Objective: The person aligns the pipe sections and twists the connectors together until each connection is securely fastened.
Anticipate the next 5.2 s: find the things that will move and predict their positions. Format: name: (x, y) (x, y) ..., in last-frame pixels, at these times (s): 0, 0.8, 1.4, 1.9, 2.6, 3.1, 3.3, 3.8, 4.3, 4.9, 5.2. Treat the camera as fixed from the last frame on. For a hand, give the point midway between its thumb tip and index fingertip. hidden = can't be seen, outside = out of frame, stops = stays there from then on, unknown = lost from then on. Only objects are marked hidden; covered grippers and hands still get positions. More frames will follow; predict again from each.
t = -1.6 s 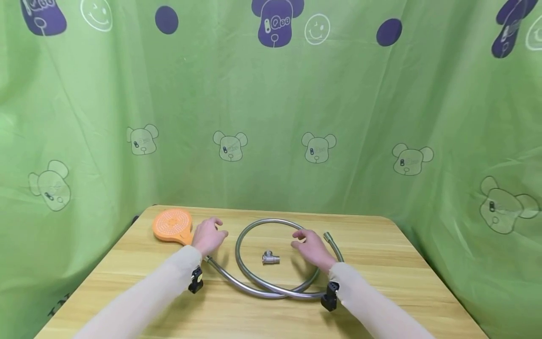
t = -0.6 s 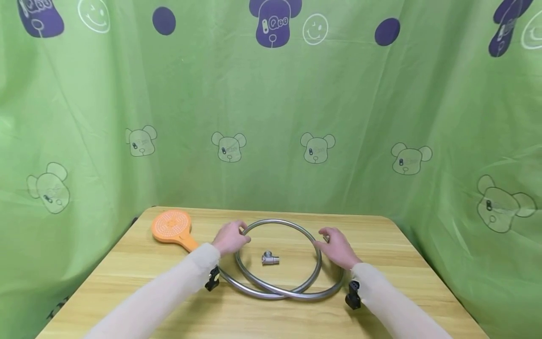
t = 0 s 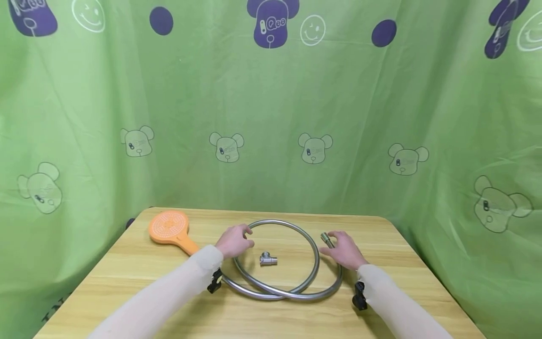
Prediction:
left hand: (267, 237) (269, 241) (274, 245) (279, 252) (281, 256) (280, 257) (280, 259) (281, 259) (283, 259) (281, 257) (281, 255)
right hand: (336, 239) (343, 247) (342, 249) (343, 250) (344, 250) (343, 249) (344, 250) (345, 249) (349, 246) (347, 244) (345, 241)

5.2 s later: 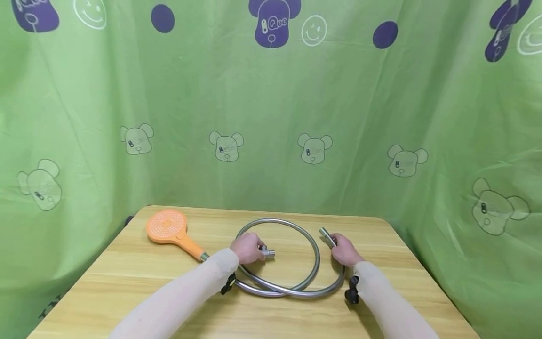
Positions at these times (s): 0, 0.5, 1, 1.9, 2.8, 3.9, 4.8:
small chrome angle valve: (266, 252) (265, 249) (264, 248) (260, 242) (259, 237) stops
coiled metal hose with orange shower head: (280, 290) (280, 290) (279, 290) (276, 290) (273, 293) (271, 297) (270, 298)
left hand: (279, 255) (277, 253) (276, 251) (273, 246) (272, 240) (274, 236) (273, 235)
right hand: (344, 241) (339, 233) (339, 231) (319, 226) (302, 230) (291, 234) (288, 236)

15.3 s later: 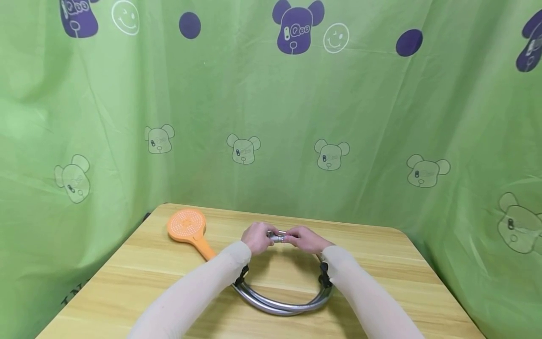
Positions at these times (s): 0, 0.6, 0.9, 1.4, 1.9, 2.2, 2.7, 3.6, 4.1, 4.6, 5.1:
small chrome angle valve: (274, 238) (274, 239) (274, 238) (274, 239) (274, 238) (275, 239) (274, 238) (276, 235) (289, 225) (299, 224) (309, 226)
left hand: (290, 239) (289, 239) (290, 239) (289, 239) (289, 239) (290, 240) (289, 239) (289, 235) (289, 231) (283, 232) (278, 231)
right hand: (297, 239) (298, 241) (297, 241) (296, 241) (296, 241) (296, 241) (297, 241) (298, 240) (309, 235) (319, 233) (328, 235)

